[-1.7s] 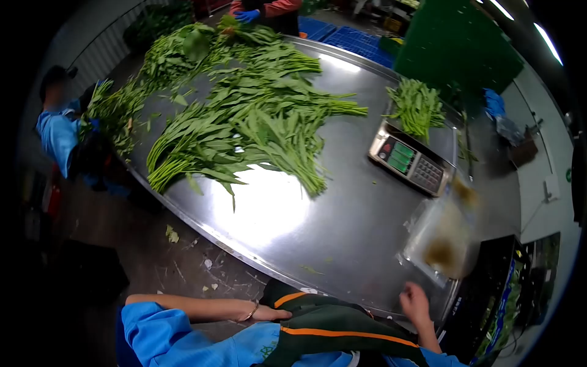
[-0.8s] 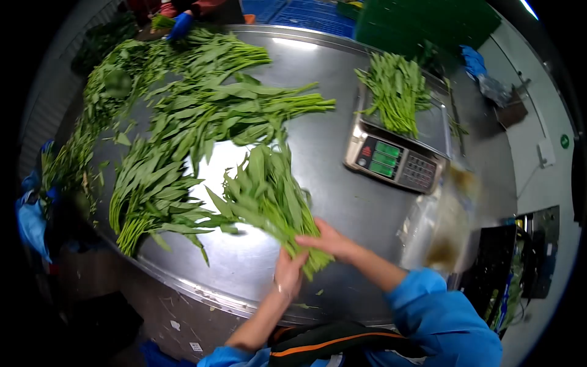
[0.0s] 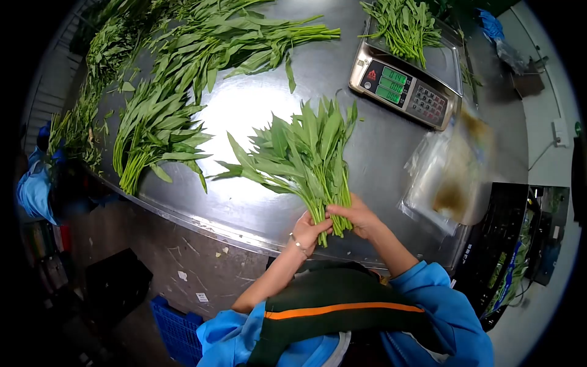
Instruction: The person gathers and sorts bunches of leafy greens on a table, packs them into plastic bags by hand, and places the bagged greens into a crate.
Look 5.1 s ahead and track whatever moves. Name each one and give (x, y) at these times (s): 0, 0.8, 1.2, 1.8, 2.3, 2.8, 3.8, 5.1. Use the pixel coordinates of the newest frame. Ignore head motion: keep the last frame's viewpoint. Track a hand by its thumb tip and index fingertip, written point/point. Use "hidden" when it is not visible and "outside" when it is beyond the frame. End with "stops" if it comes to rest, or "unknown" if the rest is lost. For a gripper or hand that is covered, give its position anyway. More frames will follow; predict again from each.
bunch of leafy greens: (310, 165) outside (435, 43) (435, 43) (435, 43) (435, 43) hidden hidden
bunch of broad leafy greens: (266, 41) (266, 41) (266, 41) (266, 41) (266, 41) (277, 67) (308, 144) (302, 151)
left hand: (329, 219)/(327, 209) (284, 175)/(282, 173) (307, 182)/(307, 180) (310, 218)/(303, 203) (307, 75)/(300, 42) unknown
right hand: (332, 206)/(334, 193) (462, 41)/(466, 33) (424, 70)/(435, 64) (437, 32)/(441, 26) (391, 160)/(393, 145) unknown

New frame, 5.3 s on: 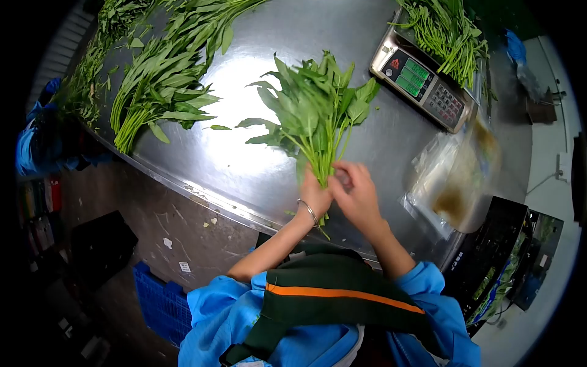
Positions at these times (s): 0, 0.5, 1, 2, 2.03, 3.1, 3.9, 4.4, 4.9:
bunch of broad leafy greens: (316, 124) (319, 124) (318, 118) (317, 128) (316, 127) (328, 159) (295, 138) (311, 145) (297, 145)
long green leaf: hidden hidden (225, 199) (231, 136) stops
left hand: (341, 179)/(325, 159) (334, 168)/(340, 170) (339, 175)/(335, 170) (339, 192)/(337, 178) (340, 194)/(338, 179) (286, 236)/(288, 219) (284, 216)/(284, 205) (281, 217)/(283, 205) (271, 216)/(275, 204)
right hand: (332, 180)/(339, 166) (340, 166)/(337, 166) (313, 184)/(324, 158) (344, 174)/(335, 175) (343, 175)/(334, 176) (423, 127)/(405, 126) (388, 150)/(380, 145) (426, 129)/(413, 125) (412, 157)/(407, 133)

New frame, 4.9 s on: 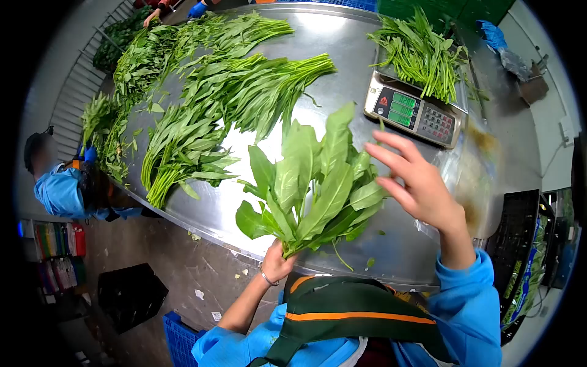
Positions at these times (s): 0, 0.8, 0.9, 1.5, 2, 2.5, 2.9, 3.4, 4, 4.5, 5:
bunch of broad leafy greens: (310, 191) (299, 187) (306, 183) (311, 185) (179, 153) (228, 140) (255, 135) (284, 154) (292, 166) (281, 128) (281, 128)
stained translucent plastic sheet: (472, 179) (472, 179) (472, 179) (472, 179) (472, 179) (472, 179) (472, 179) (474, 177) (458, 194) stops
small leafy sprig: hidden hidden hidden hidden (336, 214) (336, 214) (336, 214) (336, 214) (336, 214) (336, 214) (308, 232)
left hand: (296, 253)/(298, 242) (327, 228)/(326, 216) (334, 233)/(332, 221) (341, 237)/(341, 230) (267, 190)/(268, 186) (201, 173)/(201, 172) (303, 139)/(308, 142) (330, 182)/(326, 175) (326, 196)/(325, 192) (327, 194)/(309, 178) (303, 233)/(301, 218)
right hand: (388, 180)/(379, 164) (337, 226)/(338, 217) (326, 226)/(325, 222) (340, 227)/(344, 211) (459, 92)/(458, 79) (380, 173)/(387, 156) (381, 246)/(389, 236) (445, 199)/(464, 184) (337, 191)/(334, 189) (453, 70)/(453, 67) (346, 207)/(348, 191)

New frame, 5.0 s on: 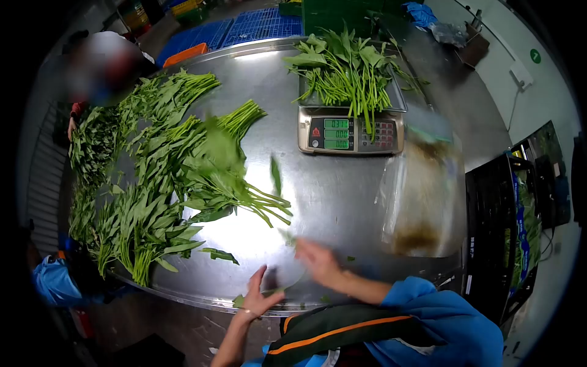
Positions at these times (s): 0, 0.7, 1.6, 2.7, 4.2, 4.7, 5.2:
large bundle of leafy greens: (347, 73) (347, 73) (350, 75) (331, 229) (420, 212) (423, 218) (406, 265)
stained translucent plastic sheet: (424, 197) (407, 218) (417, 236) (417, 236) (417, 236) (418, 240) (377, 254)
small leafy sprig: (257, 297) (258, 288) hidden (218, 300) stops
left hand: (273, 283)/(268, 270) (295, 295)/(292, 278) (339, 86)/(312, 83) (340, 272)/(335, 261) (414, 242)/(408, 225) (383, 222)/(380, 209) (368, 266)/(390, 243)
right hand: (300, 254)/(298, 238) (394, 204)/(406, 188) (380, 79)/(391, 85) (353, 260)/(345, 257) (423, 238)/(431, 234) (448, 244)/(443, 252) (416, 244)/(413, 255)

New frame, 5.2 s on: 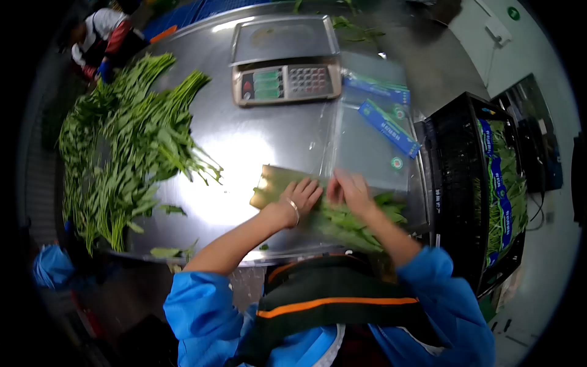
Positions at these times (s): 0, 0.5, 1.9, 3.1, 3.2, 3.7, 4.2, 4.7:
large bundle of leafy greens: (335, 209) (318, 206) (371, 226) (409, 143) (415, 125) (352, 205) (308, 193) (285, 187)
stained translucent plastic sheet: (316, 202) (317, 202) (363, 208) (409, 175) (436, 130) (375, 222) (387, 162) (390, 138)
clear plastic bag with blue label: (376, 151) (376, 151) (374, 154) (405, 163) (401, 153) (340, 199) (308, 197) (288, 196)
left hand: (296, 211)/(318, 185) (303, 202)/(293, 196) (372, 200)/(342, 182) (333, 133)/(331, 150) (201, 52)/(244, 54) (318, 253)/(269, 155) unknown
right hand: (331, 180)/(330, 194) (319, 221)/(307, 183) (395, 211)/(386, 214) (489, 174)/(478, 192) (556, 153)/(540, 178) (410, 344)/(402, 320) unknown

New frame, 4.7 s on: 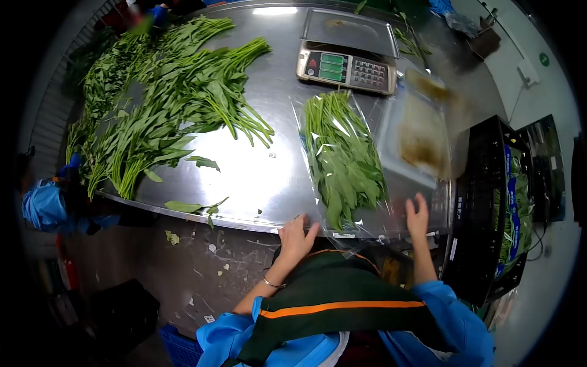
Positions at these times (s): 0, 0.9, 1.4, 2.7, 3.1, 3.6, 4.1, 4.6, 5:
large bundle of leafy greens: (341, 158) (350, 197) (347, 197) (354, 206) (421, 241) (442, 265) (354, 222) (441, 229) (555, 239)
clear plastic bag with blue label: (342, 167) (352, 210) (350, 211) (356, 218) (436, 232) (447, 259) (354, 222) (443, 231) (553, 241)
left hand: (316, 226)/(305, 215) (323, 274)/(326, 274) (316, 271)/(322, 271) (311, 273)/(315, 271) (293, 308)/(314, 262) (355, 283)/(355, 260) (290, 261)/(291, 248) (356, 201)/(358, 124) (489, 228)/(509, 195)
right hand: (409, 201)/(418, 194) (378, 271)/(381, 266) (356, 292)/(358, 290) (400, 250)/(402, 247) (541, 219)/(540, 201) (533, 229)/(525, 224) (391, 264)/(403, 251) (496, 223)/(506, 223) unknown

